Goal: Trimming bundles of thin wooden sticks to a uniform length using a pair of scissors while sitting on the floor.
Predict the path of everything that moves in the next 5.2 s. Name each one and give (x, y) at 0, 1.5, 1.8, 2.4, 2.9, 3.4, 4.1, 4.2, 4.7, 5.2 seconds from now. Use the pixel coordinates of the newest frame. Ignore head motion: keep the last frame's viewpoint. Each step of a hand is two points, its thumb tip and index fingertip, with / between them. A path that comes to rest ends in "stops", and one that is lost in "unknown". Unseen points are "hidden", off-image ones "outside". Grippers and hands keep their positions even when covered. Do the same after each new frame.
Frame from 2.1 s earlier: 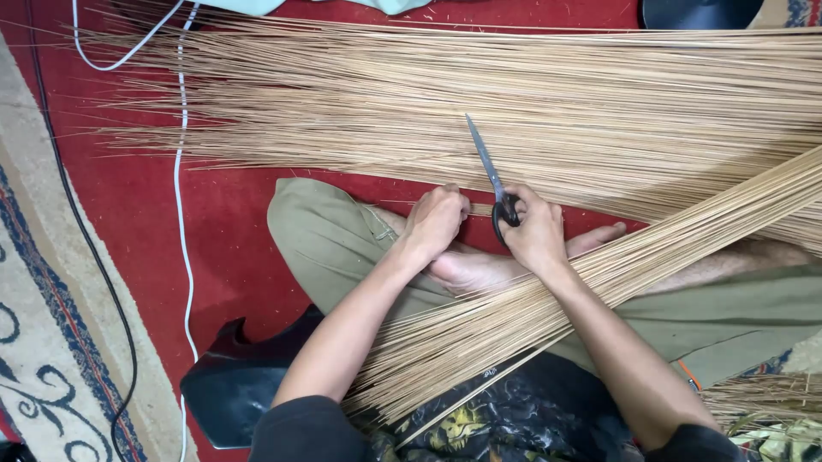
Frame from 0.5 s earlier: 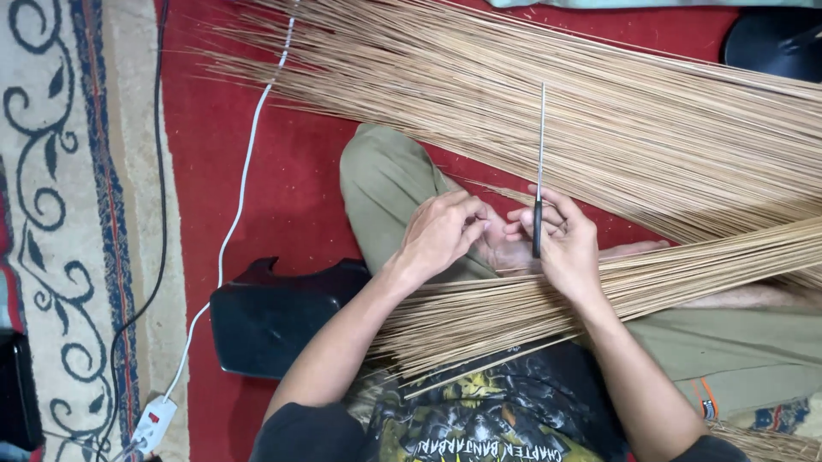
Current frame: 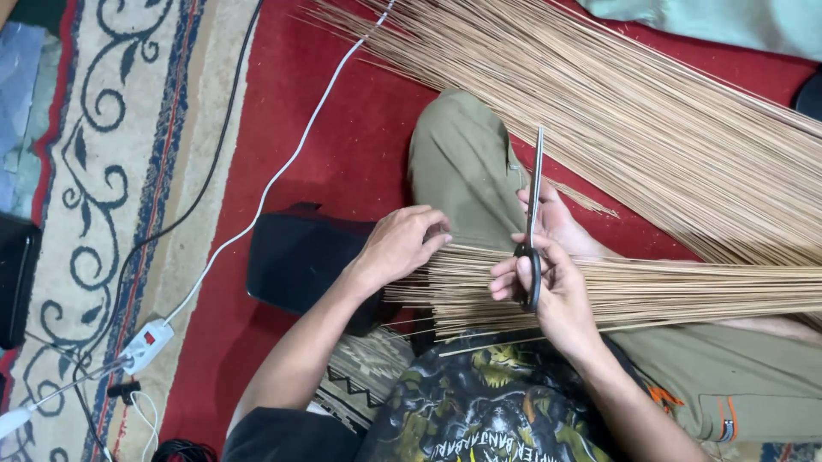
black-handled scissors: (529, 241) (418, 322) (416, 314) (413, 292) (417, 290) (418, 291) (422, 283) (423, 283) (425, 285) (409, 304)
narrow bundle of thin wooden sticks: (616, 293) (639, 252) (641, 254) (639, 253) (634, 255) (630, 259) (624, 257) (624, 258) (618, 260) (608, 263)
left hand: (441, 240)/(444, 233) (395, 244)/(399, 247) (398, 242)/(403, 243) (403, 241)/(406, 240) (405, 242)/(407, 240) (405, 245)/(406, 246) (421, 249)/(412, 248) (424, 250)/(415, 251) (423, 249)/(411, 249) (378, 247)/(381, 251)
right hand: (523, 258)/(515, 233) (419, 335)/(414, 337) (413, 321)/(412, 324) (409, 300)/(410, 312) (412, 300)/(415, 309) (412, 300)/(413, 306) (415, 289)/(418, 295) (413, 290)/(418, 297) (417, 293)/(420, 295) (402, 316)/(403, 315)

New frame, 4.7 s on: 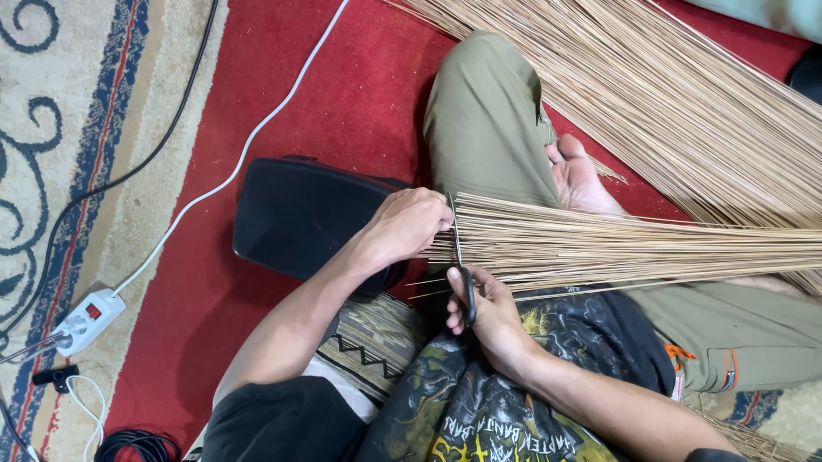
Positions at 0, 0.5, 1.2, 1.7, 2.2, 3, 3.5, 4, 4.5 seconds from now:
black-handled scissors: (459, 264) (450, 282) (572, 228) (654, 211) (678, 187) (632, 177) (623, 176) (626, 174) (621, 169)
narrow bundle of thin wooden sticks: (619, 253) (612, 255) (657, 282) stops
left hand: (459, 225)/(442, 225) (415, 219)/(415, 224) (514, 238)/(510, 241) (628, 224)/(624, 225) (617, 190)/(612, 195) (583, 180)/(578, 186) (585, 177)/(583, 179) (582, 176)/(588, 170) (572, 179)/(581, 182)
right hand: (453, 271)/(449, 275) (445, 294)/(438, 294) (536, 253)/(563, 221) (621, 234)/(643, 208) (655, 205)/(673, 185) (615, 191)/(630, 177) (608, 194)/(622, 177) (614, 196)/(627, 177) (610, 196)/(625, 171)

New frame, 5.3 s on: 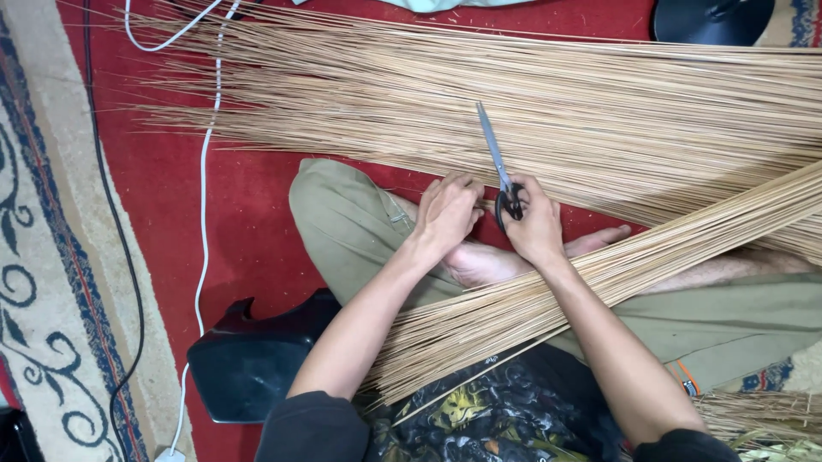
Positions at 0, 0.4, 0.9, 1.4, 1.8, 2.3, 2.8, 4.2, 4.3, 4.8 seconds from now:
black-handled scissors: (505, 184) (491, 197) (413, 316) (357, 416) (357, 403) (353, 396) (346, 380) stops
narrow bundle of thin wooden sticks: (596, 281) (596, 281) (596, 281) (536, 256) (544, 245) (549, 244) (549, 243) stops
left hand: (480, 215)/(480, 195) (430, 258)/(428, 244) (326, 323)/(335, 316) (315, 333)/(321, 324) (308, 331)/(318, 324) (308, 322)/(317, 319) (310, 329)/(321, 325) (317, 328)/(326, 325) (315, 330)/(324, 327) (317, 338)/(325, 332)
right hand: (501, 213)/(507, 183) (474, 228)/(492, 189) (402, 344)/(406, 307) (357, 436)/(359, 428) (355, 419)/(359, 410) (348, 411)/(359, 404) (339, 394)/(352, 393) (339, 396)/(348, 389) (339, 395)/(347, 393) (340, 389)/(348, 386)

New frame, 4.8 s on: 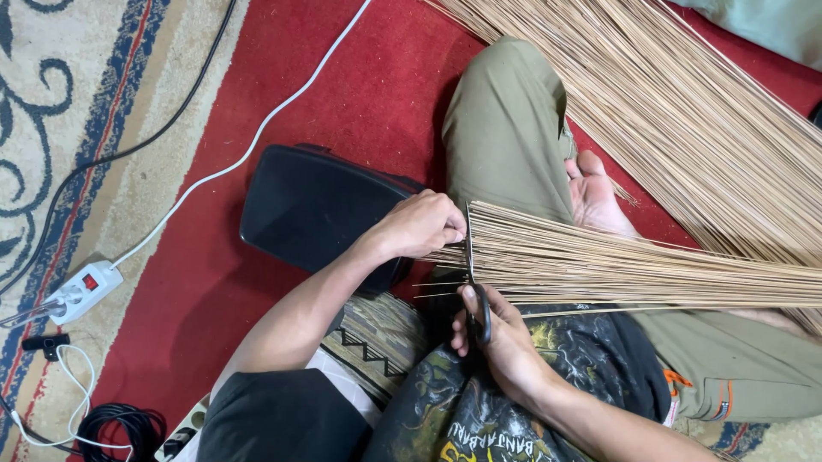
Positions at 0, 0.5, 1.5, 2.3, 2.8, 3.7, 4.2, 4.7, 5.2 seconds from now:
black-handled scissors: (471, 281) (468, 289) (534, 223) (623, 243) (672, 219) (643, 218) (654, 224) (621, 220) (623, 214)
narrow bundle of thin wooden sticks: (629, 271) (631, 276) (657, 307) stops
left hand: (455, 235)/(458, 236) (441, 229)/(443, 233) (438, 223)/(449, 226) (605, 256)/(612, 256) (613, 231)/(614, 233) (578, 212)/(571, 218) (580, 210)/(573, 219) (569, 208)/(566, 212) (561, 205)/(559, 209)
right hand: (468, 291)/(457, 296) (463, 301)/(451, 297) (502, 252)/(523, 219) (594, 268)/(618, 237) (651, 246)/(675, 222) (619, 234)/(644, 221) (632, 224)/(654, 224) (603, 233)/(620, 223) (607, 229)/(624, 218)

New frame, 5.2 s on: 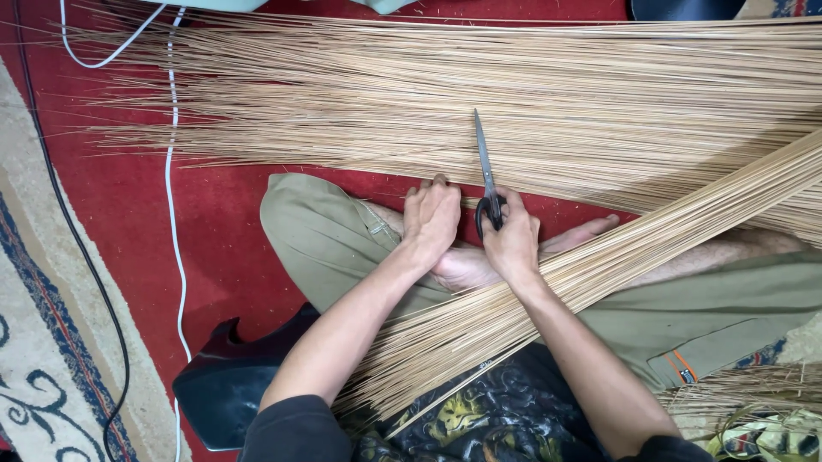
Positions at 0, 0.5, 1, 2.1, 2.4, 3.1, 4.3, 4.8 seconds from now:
black-handled scissors: (489, 191) (484, 187) (480, 186) (422, 249) (358, 334) (342, 453) (338, 431) (339, 422)
narrow bundle of thin wooden sticks: (588, 272) (588, 272) (588, 272) (588, 272) (588, 272) (542, 232) (544, 220) (544, 218)
left hand: (445, 205)/(451, 204) (449, 209)/(463, 194) (450, 206)/(463, 198) (337, 328)/(336, 309) (307, 365)/(302, 339) (298, 373)/(302, 359) (286, 394)/(294, 380) (284, 395)/(293, 381)
right hand: (480, 219)/(494, 192) (478, 218)/(489, 186) (476, 219)/(485, 187) (414, 268)/(421, 232) (356, 354)/(355, 325) outside/(346, 458) (336, 452)/(342, 431) (336, 442)/(343, 420)

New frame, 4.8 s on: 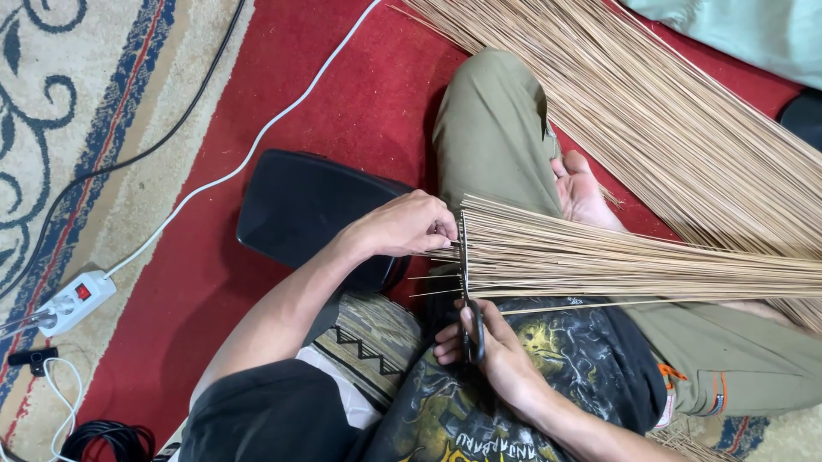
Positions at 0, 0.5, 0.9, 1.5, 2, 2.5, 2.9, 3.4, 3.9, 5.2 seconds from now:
black-handled scissors: (466, 298) (467, 296) (466, 296) (468, 287) (469, 294) (461, 301) (495, 275) (590, 256) (674, 228) (631, 196)
narrow bundle of thin wooden sticks: (624, 264) (622, 264) (619, 263) (618, 263) (619, 268) (636, 287) stops
left hand: (440, 242)/(451, 237) (441, 241)/(451, 237) (451, 242)/(454, 241) (454, 243)/(455, 243) (452, 246)/(452, 246) (432, 255)/(436, 256) (440, 268)/(438, 267) (565, 280)/(565, 282) (650, 244)/(656, 243) (598, 230)/(601, 202)
right hand: (470, 309)/(452, 305) (468, 311)/(454, 304) (465, 313)/(451, 304) (468, 302)/(455, 295) (466, 310)/(454, 302) (457, 317)/(445, 311) (473, 310)/(487, 269) (568, 285)/(589, 251) (656, 258)/(675, 227) (623, 220)/(634, 197)

